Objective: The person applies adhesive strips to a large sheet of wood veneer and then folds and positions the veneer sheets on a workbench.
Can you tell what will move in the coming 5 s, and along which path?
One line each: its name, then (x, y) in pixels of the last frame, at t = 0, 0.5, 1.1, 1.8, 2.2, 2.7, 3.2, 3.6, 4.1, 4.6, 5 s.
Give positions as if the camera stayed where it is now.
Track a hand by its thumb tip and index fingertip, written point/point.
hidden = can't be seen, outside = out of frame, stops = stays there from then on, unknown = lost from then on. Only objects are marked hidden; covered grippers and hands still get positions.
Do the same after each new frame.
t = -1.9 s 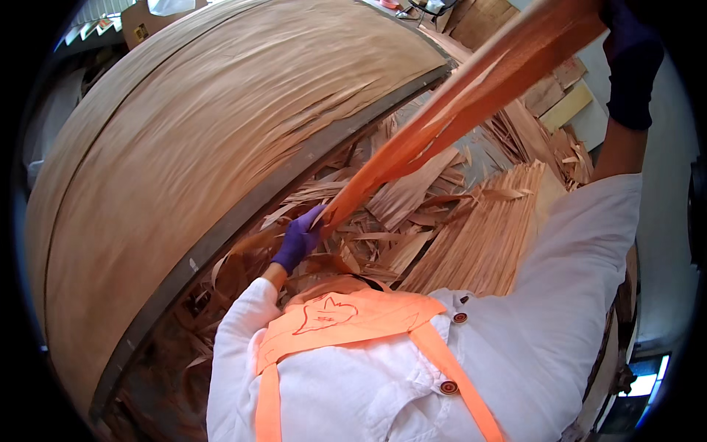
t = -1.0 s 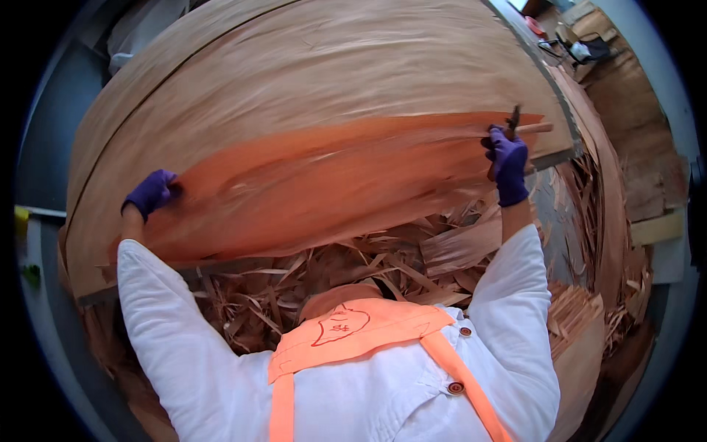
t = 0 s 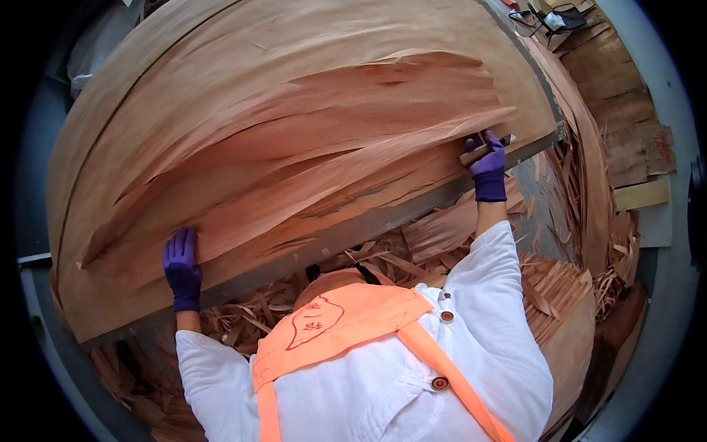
reddish wood veneer sheet: (315, 138) (303, 147) (290, 145) (251, 168) (279, 116) (306, 97) (316, 163) (301, 166) (227, 166) (266, 162) (283, 145)
wooden-handled knife: (486, 149) (494, 154) (488, 150) (280, 204) (261, 206) hidden hidden hidden (390, 256) (408, 257) (514, 163)
left hand: (189, 257)/(191, 229) (236, 258)/(220, 223) (283, 221)/(274, 191) (192, 189)/(178, 163) (202, 162)/(190, 136) (206, 161)/(200, 137) (196, 164)/(191, 142) (186, 169)/(175, 142) (172, 226)/(141, 203) (156, 185)/(142, 161) (179, 203)/(160, 179)
right hand: (491, 131)/(481, 125) (481, 143)/(482, 142) (484, 134)/(485, 135) (287, 211)/(278, 180) (282, 202)/(280, 198) (564, 313)/(566, 312) (628, 377)/(625, 378) (596, 238)/(598, 232) (386, 245)/(369, 231) (408, 240)/(403, 226) (513, 141)/(514, 120)

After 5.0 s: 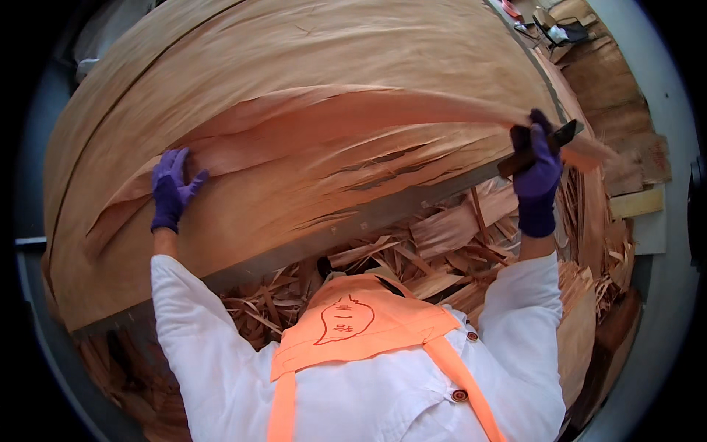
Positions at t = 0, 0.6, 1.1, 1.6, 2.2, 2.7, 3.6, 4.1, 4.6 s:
reddish wood veneer sheet: (342, 114) (406, 107) (396, 147) (397, 160) (359, 181) (394, 167) (278, 209) stops
wooden-handled knife: (539, 149) (540, 115) (502, 139) (499, 150) (506, 159) (500, 159) (361, 153) (310, 186) (309, 188)
left hand: (205, 173)/(186, 145) (238, 186)/(250, 155) (243, 228)/(252, 202) (245, 241)/(252, 218) (254, 243)/(260, 217) (269, 248)/(263, 222) (280, 218)/(265, 196) (259, 226)/(244, 207) (246, 228)/(233, 210)
right hand: (539, 130)/(539, 114) (538, 97)/(535, 89) (486, 141)/(488, 135) (486, 156)/(487, 148) (493, 159)/(495, 152) (492, 164)/(492, 159) (364, 160)/(351, 143) (314, 193)/(296, 173) (317, 194)/(301, 176)

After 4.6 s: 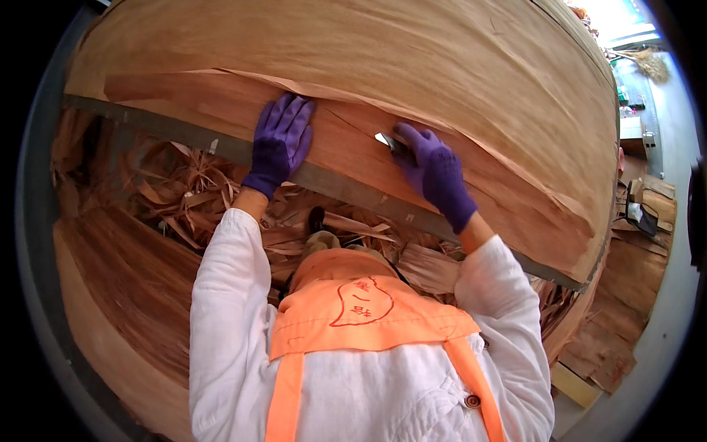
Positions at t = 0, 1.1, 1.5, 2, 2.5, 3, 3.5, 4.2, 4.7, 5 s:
wooden-handled knife: (395, 146) (333, 146) (370, 210) (363, 137) (388, 122) (388, 141) (420, 140) (482, 158) (522, 189) (530, 202)
left hand: (308, 127)/(312, 101) (316, 132)/(319, 103) (316, 133)/(321, 104) (326, 140)/(313, 102) (325, 141)/(320, 107) (313, 147)/(312, 114) (364, 146)/(360, 115) (354, 148)/(357, 117) (347, 148)/(350, 118) (356, 144)/(363, 115)
right hand: (397, 157)/(398, 130) (341, 172)/(345, 162) (376, 232)/(382, 224) (378, 142)/(378, 133) (335, 135)/(338, 135) (401, 144)/(399, 144) (378, 140)/(378, 135) (444, 153)/(442, 152) (516, 186)/(513, 184) (526, 197)/(524, 197)

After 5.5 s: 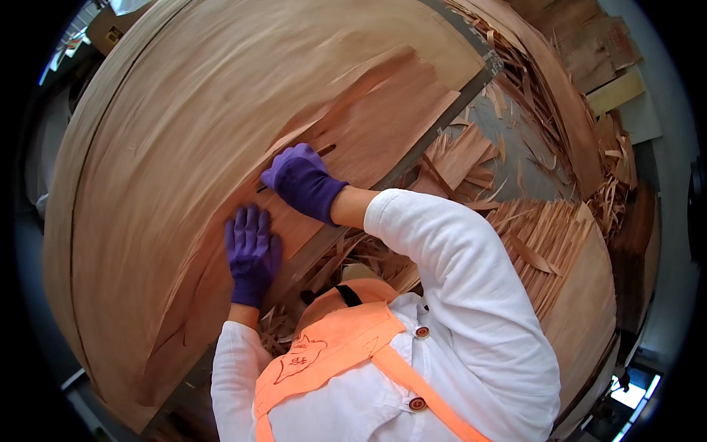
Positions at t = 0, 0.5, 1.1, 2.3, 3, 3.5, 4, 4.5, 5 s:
wooden-handled knife: (298, 167) (341, 148) (476, 123) (317, 185) (324, 181) (307, 208) (274, 231) stops
left hand: (274, 236)/(264, 211) (272, 242)/(261, 216) (275, 239)/(265, 212) (118, 253)/(115, 231) outside (58, 282)/(44, 262) unknown
right hand: (277, 175)/(278, 176) (326, 156)/(322, 156) (485, 125)/(478, 121) (340, 186)/(323, 179) (344, 187)/(331, 174) (305, 236)/(297, 217) (148, 262)/(134, 244) unknown

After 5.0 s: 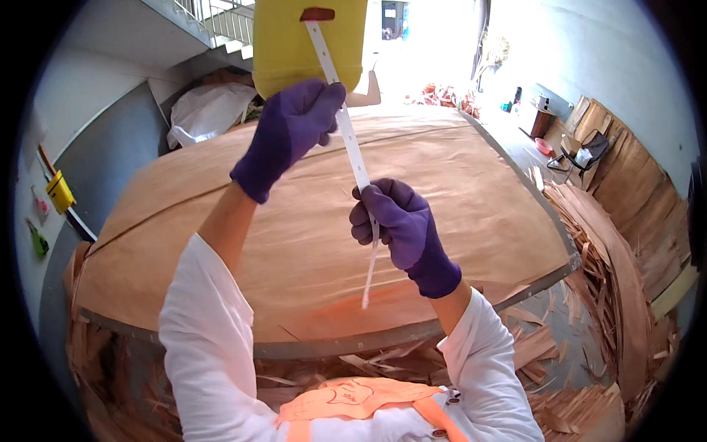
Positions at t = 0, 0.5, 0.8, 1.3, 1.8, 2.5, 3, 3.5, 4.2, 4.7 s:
white perforated adhesive tape strip: (371, 215) (398, 272) (372, 317) (314, 310) (309, 318) (305, 321) (303, 314) (297, 333) (293, 326) (293, 335)
left hand: (341, 91)/(339, 111) (257, 99)/(261, 113) (263, 312)/(258, 291) (278, 345)/(278, 328) (280, 340)/(279, 327) (279, 338)/(289, 323) (280, 339)/(290, 322) (283, 334)/(291, 325) (290, 329)/(291, 324) (291, 329)/(301, 319)
right hand: (371, 190)/(360, 196) (422, 269)/(404, 263) (385, 329)/(378, 321) (321, 320)/(317, 316) (314, 328)/(311, 326) (310, 333)/(306, 328) (306, 329)/(301, 326) (302, 347)/(298, 349) (299, 338)/(296, 340) (300, 345)/(296, 345)

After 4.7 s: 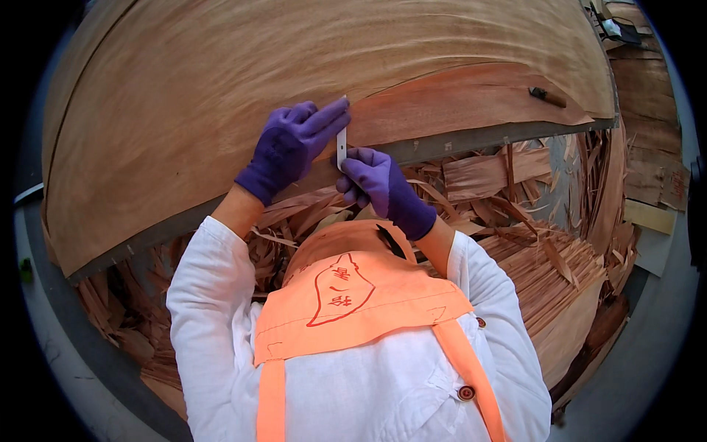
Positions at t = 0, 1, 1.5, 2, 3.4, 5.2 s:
white perforated adhesive tape strip: (341, 149) (361, 185) (324, 122) (334, 159) (463, 100) (582, 144)
left hand: (325, 137)/(343, 117) (310, 148)/(337, 146) (300, 162)/(313, 143) (306, 162)/(326, 137) (427, 123)/(425, 95) (561, 120)/(570, 98)
right hand: (347, 161)/(338, 162) (373, 197)/(369, 203) (335, 136)/(327, 145) (338, 167)/(335, 175) (473, 105)/(461, 108) (588, 145)/(581, 136)

